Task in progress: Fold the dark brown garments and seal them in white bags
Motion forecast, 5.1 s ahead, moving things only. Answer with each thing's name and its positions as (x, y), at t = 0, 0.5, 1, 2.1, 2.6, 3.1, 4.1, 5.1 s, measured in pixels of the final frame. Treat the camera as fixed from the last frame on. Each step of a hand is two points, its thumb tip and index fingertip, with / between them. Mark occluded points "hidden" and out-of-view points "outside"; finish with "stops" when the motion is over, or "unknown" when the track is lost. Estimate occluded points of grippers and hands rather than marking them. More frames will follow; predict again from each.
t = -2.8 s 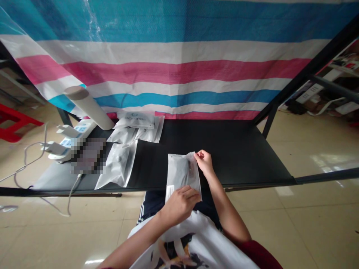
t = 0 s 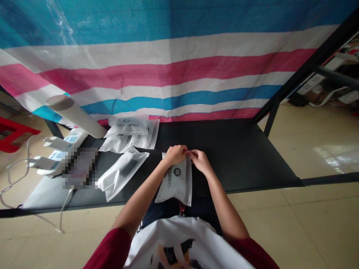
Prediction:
white translucent zip bag with logo: (176, 179) (180, 160) (182, 161) (182, 173) (182, 173) (182, 173) hidden hidden
dark brown garment: hidden hidden hidden (186, 156) (184, 157) (186, 151) (181, 158) (179, 160)
left hand: (188, 152)/(188, 153) (188, 137)/(187, 137) (187, 158)/(181, 143) (177, 166)/(167, 149) (166, 172)/(165, 158) (165, 161)/(160, 151) (145, 163)/(140, 152) (168, 176)/(161, 158)
right hand: (187, 152)/(187, 154) (193, 179)/(191, 179) (190, 159)/(188, 160) (202, 154)/(203, 160) (201, 159)/(201, 156) (210, 157)/(206, 154) (205, 156)/(204, 150) (193, 170)/(194, 154)

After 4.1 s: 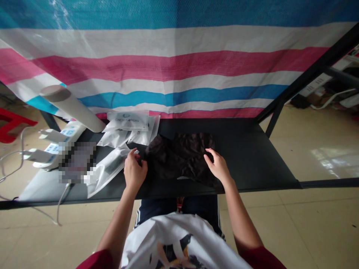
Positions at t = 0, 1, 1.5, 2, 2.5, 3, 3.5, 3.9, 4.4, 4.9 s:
dark brown garment: (181, 157) (178, 159) (178, 159) (177, 160) (176, 161) (175, 163) (176, 160) (175, 160) (182, 155) (183, 162)
left hand: (144, 160)/(139, 149) (167, 174)/(160, 156) (161, 168)/(157, 157) (156, 167)/(153, 160) (148, 168)/(150, 161) (149, 168)/(141, 159) (151, 166)/(138, 157) (145, 167)/(147, 158) (186, 167)/(197, 156) (172, 193)/(175, 168)
right hand: (205, 156)/(204, 149) (192, 169)/(194, 153) stops

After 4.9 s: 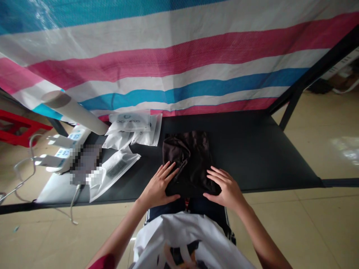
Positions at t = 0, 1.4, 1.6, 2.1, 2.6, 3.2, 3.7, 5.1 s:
white translucent zip bag with logo: hidden (191, 177) (191, 177) (191, 177) (192, 168) (190, 172) stops
dark brown garment: (188, 162) (190, 153) (190, 153) (192, 160) (192, 166) (192, 166) (191, 165) (188, 154)
left hand: (178, 194)/(180, 169) (171, 156)/(165, 150) (170, 157)/(168, 152) (167, 162)/(170, 165) (173, 183)/(183, 183) (186, 199)/(197, 192) (187, 197)/(196, 187) (189, 169)/(182, 156)
right hand: (206, 190)/(204, 177) (208, 150)/(213, 143) (207, 150)/(209, 142) (217, 157)/(213, 159) (211, 150)/(204, 149) (193, 146)/(192, 141) (192, 145)/(191, 142) (192, 165)/(187, 155)

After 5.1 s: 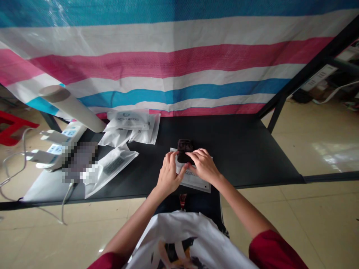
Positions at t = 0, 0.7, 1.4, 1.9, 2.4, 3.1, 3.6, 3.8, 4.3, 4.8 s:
white translucent zip bag with logo: (188, 170) (181, 173) (172, 160) (175, 154) (181, 157) (183, 162) (181, 159) (180, 158) (180, 156) (179, 155)
dark brown garment: (185, 151) (188, 152) (211, 157) (189, 160) hidden hidden hidden hidden hidden hidden
left hand: (186, 165)/(180, 153) (186, 183)/(184, 168) (190, 169)/(185, 163) (179, 162)/(183, 162) (194, 171)/(194, 172) (195, 170)/(193, 163) (191, 167)/(192, 155) (195, 174)/(192, 158) (196, 182)/(196, 177) (192, 177)/(195, 177)
right hand: (188, 162)/(184, 153) (191, 154)/(189, 150) (212, 157)/(204, 152) (192, 164)/(188, 161) (190, 152)/(187, 149) (193, 161)/(191, 158) (195, 162)/(194, 164) (198, 166)/(201, 167) (193, 177)/(199, 176) (192, 173)/(202, 169)

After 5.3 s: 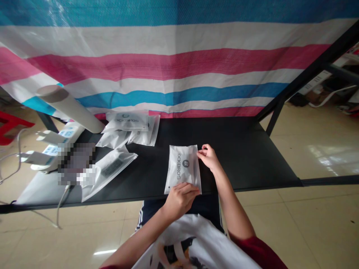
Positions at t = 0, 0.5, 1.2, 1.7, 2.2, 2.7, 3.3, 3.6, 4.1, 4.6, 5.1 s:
white translucent zip bag with label: (108, 171) (108, 171) (108, 171) (108, 171) (133, 171) (179, 191) (177, 164) (178, 166) (181, 167) (185, 167) (183, 171)
white translucent zip bag with logo: (183, 169) (183, 170) (187, 172) (242, 135) (249, 126) stops
dark brown garment: hidden hidden hidden hidden hidden hidden hidden hidden hidden (202, 157) (190, 163)
left hand: (196, 193)/(202, 194) (194, 194)/(199, 195) (198, 203)/(204, 200) (134, 166)/(132, 159) (134, 169)/(131, 162) (179, 165)/(175, 158) (182, 138)/(182, 141) (186, 142)/(183, 134) (181, 160)/(177, 147) (187, 166)/(184, 150) (176, 162)/(174, 149)
right hand: (195, 153)/(201, 149) (197, 148)/(198, 144) (193, 184)/(190, 188) (235, 146)/(237, 144) (212, 155)/(208, 153) (187, 163)/(187, 168) (191, 171)/(191, 180) (196, 178)/(195, 172) (187, 160)/(186, 160) (200, 159)/(201, 156) (203, 156)/(201, 158)

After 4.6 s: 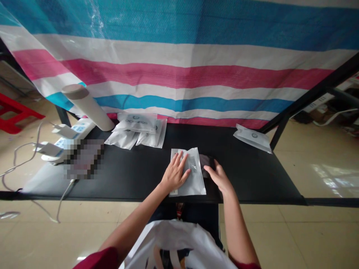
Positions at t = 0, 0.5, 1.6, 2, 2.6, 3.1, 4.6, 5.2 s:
dark brown garment: (205, 164) (193, 168) (187, 159) (188, 156) (194, 168) (186, 165) (182, 164) (183, 166)
left hand: (190, 172)/(188, 155) (180, 166)/(179, 154) (167, 163)/(170, 155) (169, 160)/(172, 160) (171, 163)/(174, 163) (150, 161)/(146, 158) (158, 165)/(158, 158) (153, 164)/(150, 156)
right hand: (204, 166)/(204, 162) (207, 163)/(205, 165) (208, 164)/(212, 160) (209, 162)/(209, 151) (225, 158)/(216, 159) (207, 163)/(207, 156) (201, 166)/(202, 160) (210, 167)/(208, 162)

